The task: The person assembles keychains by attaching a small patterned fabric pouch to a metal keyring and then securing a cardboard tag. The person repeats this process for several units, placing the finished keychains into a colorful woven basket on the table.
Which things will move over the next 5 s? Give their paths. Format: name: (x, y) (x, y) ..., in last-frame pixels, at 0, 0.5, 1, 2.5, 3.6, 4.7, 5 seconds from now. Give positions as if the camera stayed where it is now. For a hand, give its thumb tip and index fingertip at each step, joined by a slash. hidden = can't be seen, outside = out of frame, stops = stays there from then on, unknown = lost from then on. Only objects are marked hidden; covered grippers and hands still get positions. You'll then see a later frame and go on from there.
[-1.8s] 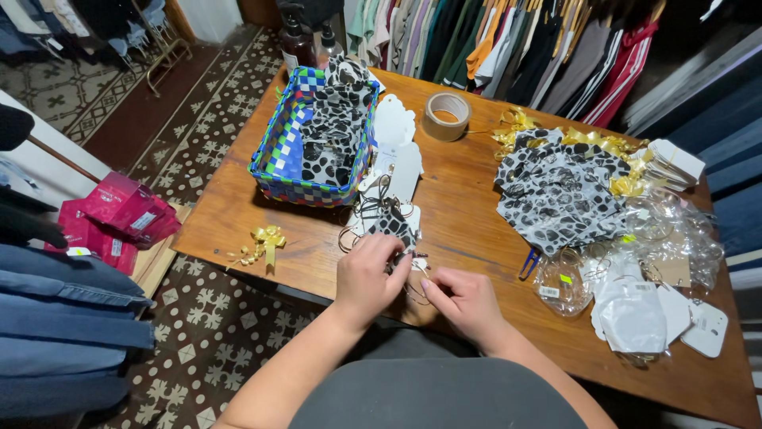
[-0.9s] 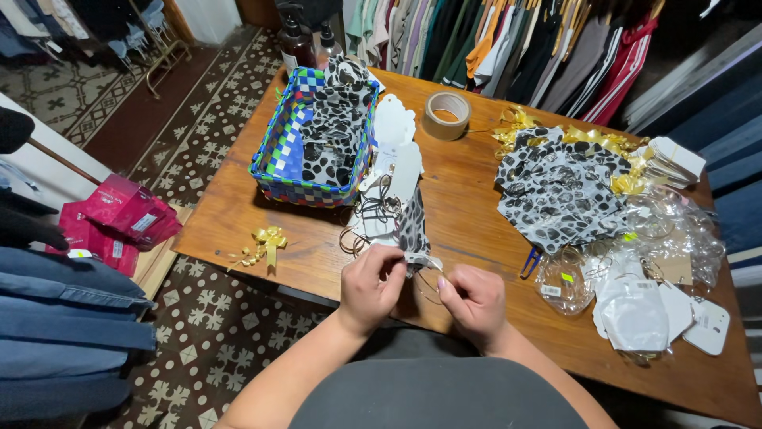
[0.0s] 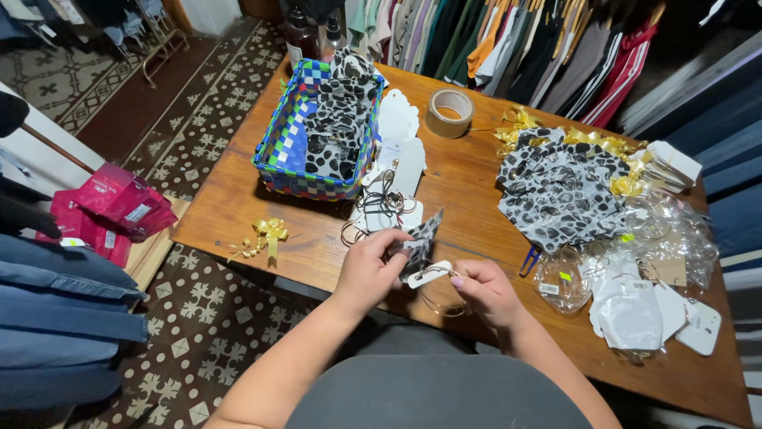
black-spotted pouch: (420, 242) (422, 238) (425, 241) (386, 220) (392, 223) (438, 295) (432, 290)
small white tag with thin cord loop: (432, 275) (443, 268) (448, 264) (429, 257) (433, 264) hidden hidden
left hand: (406, 254)/(415, 243) (410, 257)/(414, 246) (411, 256)/(412, 247) (421, 255)/(419, 253) (430, 270)/(433, 266) (398, 269)/(404, 227) (418, 285)/(421, 284)
right hand: (451, 278)/(472, 297) (451, 279)/(471, 305) (459, 273)/(474, 302) (429, 272)/(445, 293) (433, 273)/(427, 276) (454, 272)/(457, 284) (456, 239)/(455, 248)

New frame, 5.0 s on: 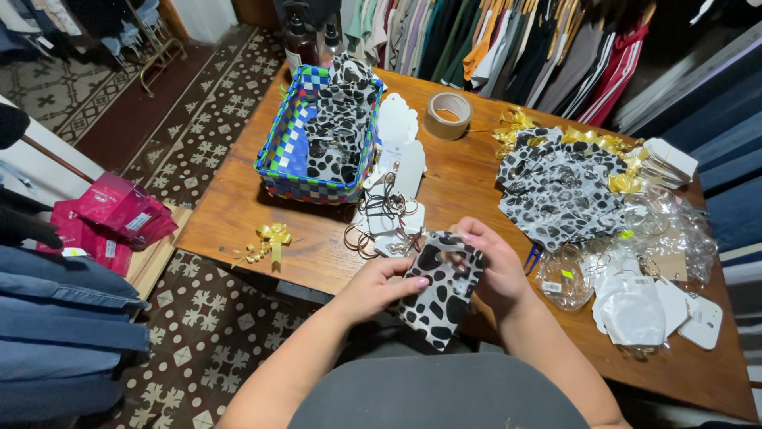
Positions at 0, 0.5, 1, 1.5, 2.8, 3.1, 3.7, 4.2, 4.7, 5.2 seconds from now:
black-spotted pouch: (441, 290) (393, 277) (342, 231) (325, 63) (327, 86) (346, 75) hidden hidden hidden hidden
black-spotted pouch: hidden hidden hidden hidden hidden hidden (530, 216) (472, 231) (454, 252) (436, 252)
left hand: (426, 285)/(429, 284) (388, 266)/(384, 277) (330, 224)/(333, 226) (266, 188)/(265, 176) (308, 161)/(301, 138) (365, 215)/(368, 200) (406, 260)/(408, 258) (425, 247)/(436, 249) (436, 254)/(437, 254) (432, 265)/(429, 265)
right hand: (463, 238)/(461, 248) (426, 249)/(434, 254) (356, 222)/(354, 212) (336, 60)/(333, 44) (329, 85)/(326, 63) (433, 161)/(435, 146) (516, 232)/(528, 223) (472, 254)/(471, 251) (448, 272)/(451, 270) (443, 278)/(438, 266)

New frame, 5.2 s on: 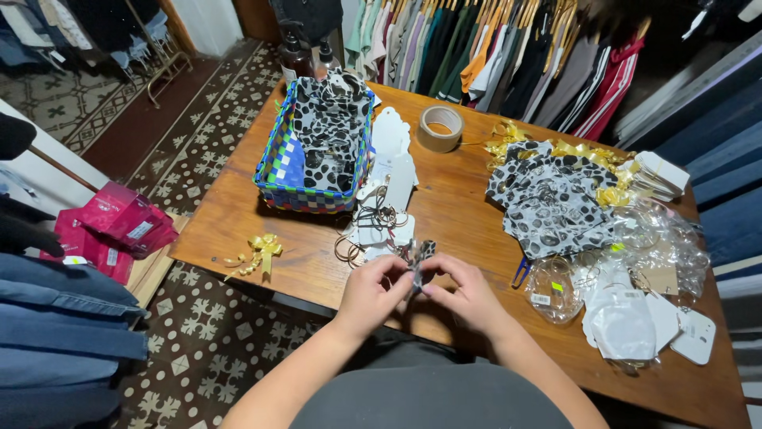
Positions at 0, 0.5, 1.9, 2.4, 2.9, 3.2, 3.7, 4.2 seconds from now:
black-spotted pouch: (417, 262) (404, 269) (345, 272) (360, 274) (353, 277) (355, 276) (362, 270) (366, 269)
small white tag with red cord loop: hidden hidden (398, 203) (398, 217) (414, 188) (415, 187) (420, 185) (425, 201)
left hand: (412, 275)/(410, 275) (393, 291)/(383, 287) (337, 262)/(335, 253) (348, 263)/(349, 256) (344, 266)/(343, 258) (348, 264)/(345, 257) (356, 263)/(354, 253) (358, 261)/(355, 251)
right hand: (422, 288)/(419, 276) (408, 285)/(416, 264) (394, 197)/(392, 189) (409, 211)/(406, 210) (425, 187)/(427, 178) (427, 187)/(430, 181) (430, 190)/(434, 185) (430, 205)/(430, 198)

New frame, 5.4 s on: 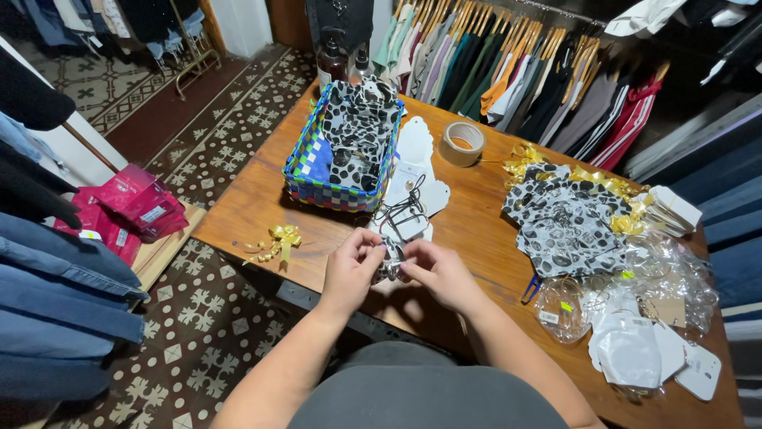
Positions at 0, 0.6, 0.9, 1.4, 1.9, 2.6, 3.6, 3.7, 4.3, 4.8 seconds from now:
black-spotted pouch: (388, 262) (405, 265) (406, 262) (414, 271) (416, 278) (407, 289) (402, 284) (405, 284) (420, 281) (404, 283)
left hand: (381, 249)/(383, 247) (393, 268)/(385, 284) (398, 261)/(391, 273) (407, 265)/(399, 274) (381, 252)/(393, 250) (402, 263)/(409, 276) (388, 268)/(398, 274) (395, 267)/(400, 279) (411, 282)/(402, 290) (386, 273)/(379, 289)
right hand: (403, 269)/(399, 259) (416, 266)/(418, 272) (419, 259)/(419, 260) (416, 271)/(420, 270) (430, 274)/(431, 273) (431, 279)/(432, 272) (474, 253)/(463, 249) (444, 283)/(436, 256) (426, 266)/(434, 266) (437, 269)/(446, 276)

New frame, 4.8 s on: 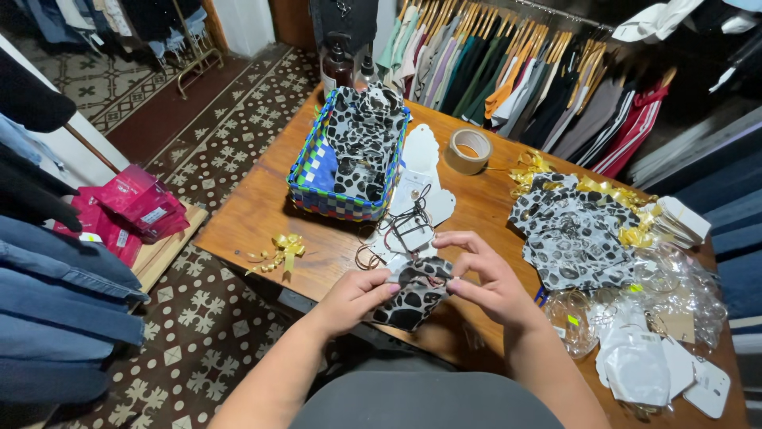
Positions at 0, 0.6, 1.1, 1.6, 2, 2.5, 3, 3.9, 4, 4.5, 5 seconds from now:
black-spotted pouch: (411, 293) (370, 209) (361, 120) (372, 114) hidden hidden hidden hidden hidden hidden hidden
black-spotted pouch: hidden hidden hidden hidden hidden (542, 240) (549, 250) (509, 249) (490, 248) (441, 287) (413, 303)
left hand: (394, 284)/(386, 301) (344, 207)/(351, 206) (328, 115)/(327, 119) (346, 118)/(345, 129) (336, 107)/(332, 90) (334, 108)/(328, 109) (323, 114)/(330, 106) (453, 197)/(457, 189) (470, 225)/(466, 236) (432, 258)/(427, 269) (403, 291)/(393, 296)
right hand: (447, 283)/(456, 289) (382, 211)/(382, 205) (362, 113)/(369, 97) (455, 132)/(470, 110) (556, 231)/(575, 222) (530, 246)/(547, 219) (555, 240)/(557, 234) (513, 230)/(511, 230) (492, 233)/(492, 233) (448, 276)/(451, 276) (417, 321)/(431, 325)

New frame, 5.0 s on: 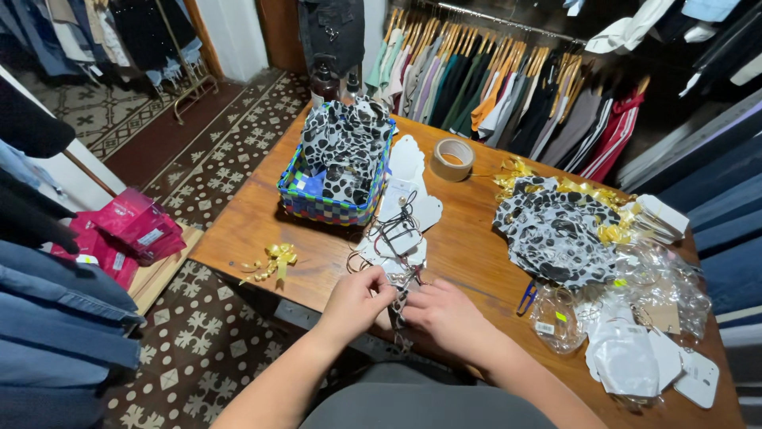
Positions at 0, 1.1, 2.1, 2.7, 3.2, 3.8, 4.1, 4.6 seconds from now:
black-spotted pouch: (400, 304) (345, 262) stops
white card with black cord: (401, 234) (440, 243) (429, 294) (437, 281) (435, 268) (433, 270) (434, 267) (436, 261)
left hand: (390, 293)/(380, 298) (418, 266)/(397, 214) (430, 282)/(433, 279) (427, 274)/(429, 271) (428, 262)/(425, 253) (415, 267)/(428, 266) (430, 268)/(436, 263) (434, 269)/(435, 255)
right hand: (405, 322)/(418, 326) (458, 243)/(457, 247) (446, 273)/(444, 268) (433, 296)/(431, 277) (444, 275)/(446, 265) (436, 281)/(434, 268) (453, 270)/(453, 251) (432, 292)/(437, 262)

